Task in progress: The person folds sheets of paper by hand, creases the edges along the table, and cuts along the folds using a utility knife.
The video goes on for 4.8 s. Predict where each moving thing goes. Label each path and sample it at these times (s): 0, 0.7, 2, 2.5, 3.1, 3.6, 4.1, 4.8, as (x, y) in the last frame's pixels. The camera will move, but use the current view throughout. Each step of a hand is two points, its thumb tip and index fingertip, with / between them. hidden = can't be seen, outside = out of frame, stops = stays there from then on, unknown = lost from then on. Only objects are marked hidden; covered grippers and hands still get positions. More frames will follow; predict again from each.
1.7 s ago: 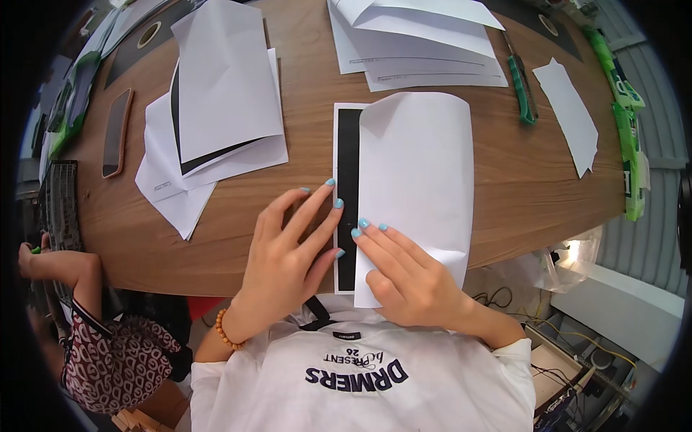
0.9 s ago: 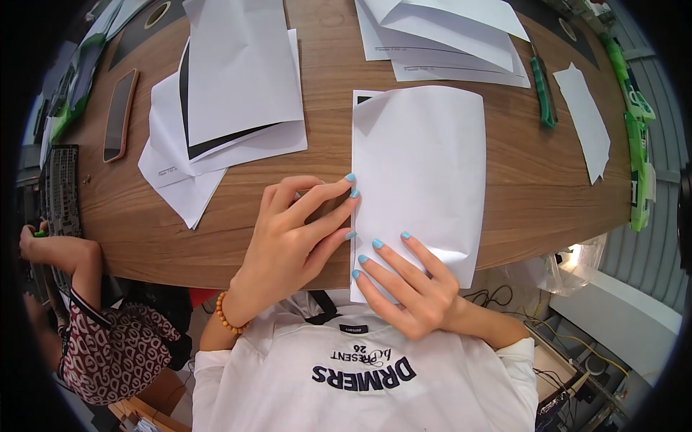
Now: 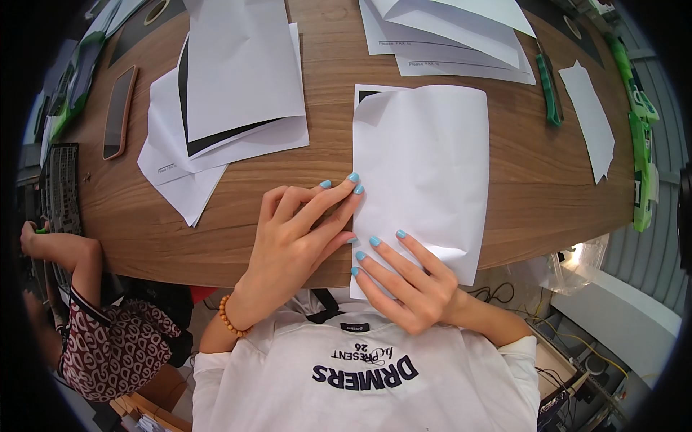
left hand: (345, 238)/(353, 198) (342, 239)/(351, 197) (376, 202)/(351, 170) (371, 193)/(350, 164) (372, 201)/(391, 136) (372, 201)/(402, 139) unknown
right hand: (374, 280)/(367, 274) (370, 280)/(365, 276) (371, 306)/(374, 273) (417, 252)/(419, 211) (417, 244)/(429, 191) (561, 149)/(607, 73) (498, 42)/(511, 101) (543, 187)/(544, 235)

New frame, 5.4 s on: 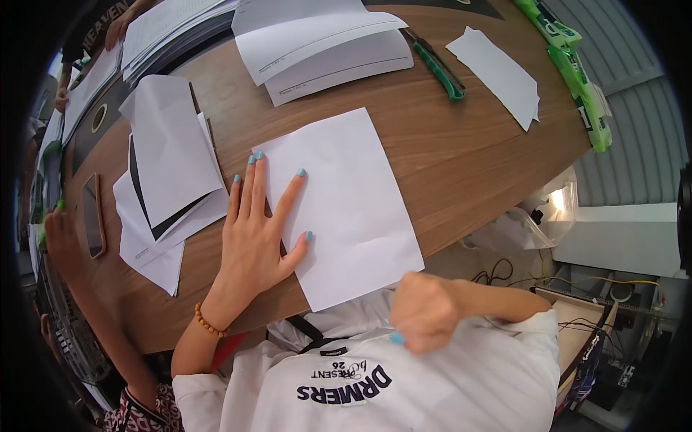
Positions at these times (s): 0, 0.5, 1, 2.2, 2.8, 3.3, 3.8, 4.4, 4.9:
white paper sheet with black printed inside: (340, 208) (341, 208) (338, 209) (66, 131) (107, 122) (201, 98) (147, 107) stops
white printed form sheet: (341, 65) (341, 65) (341, 65) (323, 14) outside outside outside (320, 117) (323, 130)
white printed form sheet: (308, 30) (308, 30) (308, 30) outside outside outside outside (269, 133) (275, 167)
right hand: (397, 332)/(426, 322) (443, 155)/(455, 148) (404, 25)/outside outside (134, 117)/(143, 87) (300, 14)/outside outside (367, 64)/(355, 62) (353, 68)/(345, 68)

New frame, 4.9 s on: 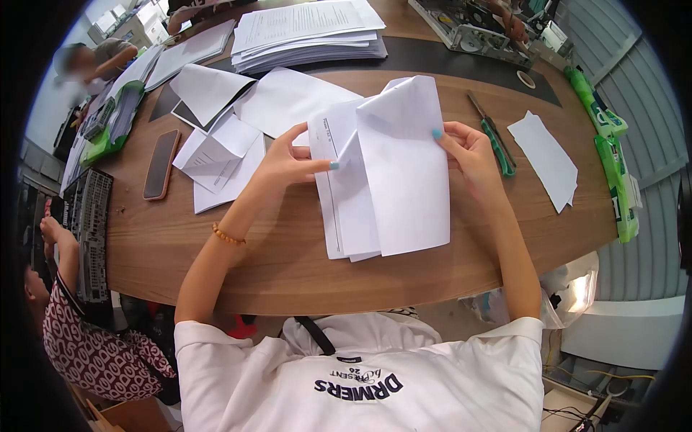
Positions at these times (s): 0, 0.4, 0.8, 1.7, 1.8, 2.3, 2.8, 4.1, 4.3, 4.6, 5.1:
white printed form sheet: (400, 173) (411, 188) (437, 231) (482, 237) (477, 252) (444, 260) (444, 250) (410, 233) (366, 241) (308, 212) (249, 201)
white printed form sheet: (357, 189) (361, 190) (278, 126) (433, 129) stops
left hand: (333, 161)/(316, 123) (334, 158)/(319, 115) (231, 100)/(221, 96) (360, 265)/(371, 251) (355, 255)/(370, 257) (320, 268)/(334, 260) (313, 262)/(328, 258) (355, 287)/(350, 294) (322, 322)/(324, 305) (185, 328)/(139, 258) (205, 169)/(214, 154)
right hand: (436, 132)/(428, 129) (448, 152)/(441, 150) (491, 201)/(486, 196) (452, 276)/(479, 251) (464, 279)/(504, 251) (427, 315)/(425, 306) (412, 352)/(410, 343) (468, 235)/(463, 215) (425, 222)/(425, 212) (300, 198)/(317, 177) (241, 133)/(241, 118)

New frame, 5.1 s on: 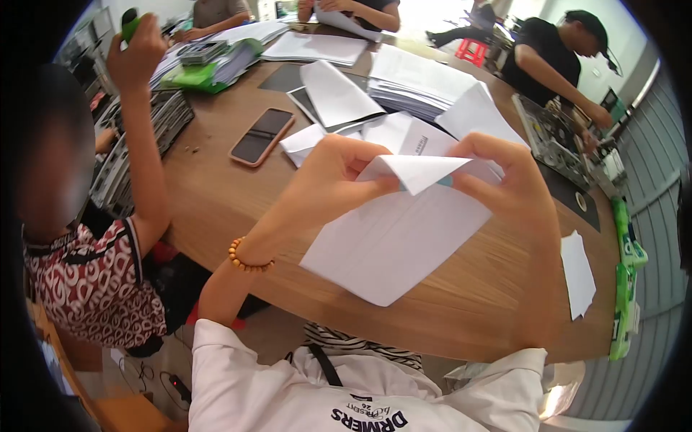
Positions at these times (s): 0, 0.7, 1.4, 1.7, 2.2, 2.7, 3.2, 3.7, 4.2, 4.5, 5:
white printed form sheet: (398, 227) (496, 179) (498, 179) (486, 191) (438, 274) stops
left hand: (398, 185)/(401, 174) (484, 151)/(484, 143) (483, 149)/(485, 137) (477, 147)/(474, 141) (454, 212)/(447, 214) (450, 213)/(443, 216) (437, 226)/(429, 221) (430, 234)/(420, 233) (428, 234)/(419, 234) stops
right hand: (451, 179)/(452, 166) (514, 154)/(522, 143) (517, 157)/(520, 147) (510, 157)/(512, 150) (465, 219)/(464, 220) (467, 218)/(466, 219) (469, 217)/(466, 218) (471, 218)/(470, 218) (446, 343)/(448, 298) (443, 349)/(446, 304) (477, 312)/(482, 273)

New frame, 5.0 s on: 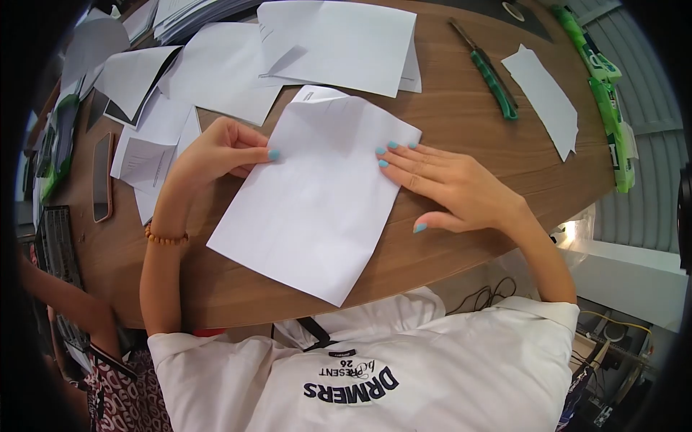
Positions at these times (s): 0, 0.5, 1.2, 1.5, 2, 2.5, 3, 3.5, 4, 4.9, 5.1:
white printed form sheet: (316, 194) (320, 193) (321, 194) (331, 187) (291, 182) (159, 113) stops
white printed form sheet: (338, 46) (338, 46) (338, 46) (338, 46) (338, 46) (338, 46) (418, 34) (315, 227) (340, 226) (322, 229) (315, 213)
left hand: (274, 155)/(274, 155) (273, 154)/(274, 156) (275, 156)/(275, 157) (275, 160)/(275, 161) (206, 160)/(212, 162) (135, 90)/(114, 66) (289, 89)/(294, 96) (211, 155)/(201, 161) (291, 330)/(280, 267) (255, 298)/(256, 283) (244, 252)/(223, 217)
right hand: (410, 221)/(391, 160) (380, 311)/(354, 251) (366, 330)/(338, 277) (401, 258)/(391, 195) (437, 224)/(424, 178) (425, 43)/outside (485, 67)/(481, 52) (480, 220)/(470, 178) (415, 250)/(423, 224) (407, 236)/(402, 227) (396, 188)/(401, 188)

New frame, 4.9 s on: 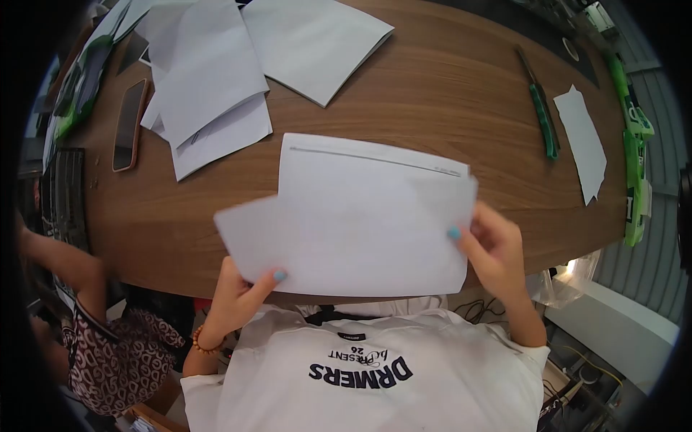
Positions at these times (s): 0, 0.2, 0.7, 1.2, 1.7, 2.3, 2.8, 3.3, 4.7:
white printed form sheet: (362, 221) (357, 204) (347, 214) (362, 224) (370, 222) (370, 219) (374, 214) (381, 196) (367, 178)
left hand: (280, 279)/(283, 263) (281, 231)/(263, 190) (372, 181)/(377, 125) (383, 161)/(385, 151) (377, 148)/(394, 145) (380, 155)/(393, 148) (379, 164)/(377, 165) (375, 150)/(372, 156) (365, 127)/(357, 132)
right hand: (449, 246)/(445, 237) (443, 198)/(447, 198) (437, 197)/(441, 185) (427, 151)/(427, 149) (413, 142)/(417, 139) (419, 141)/(427, 142) (439, 133)/(444, 133) (401, 268)/(402, 213) (410, 290)/(411, 230)

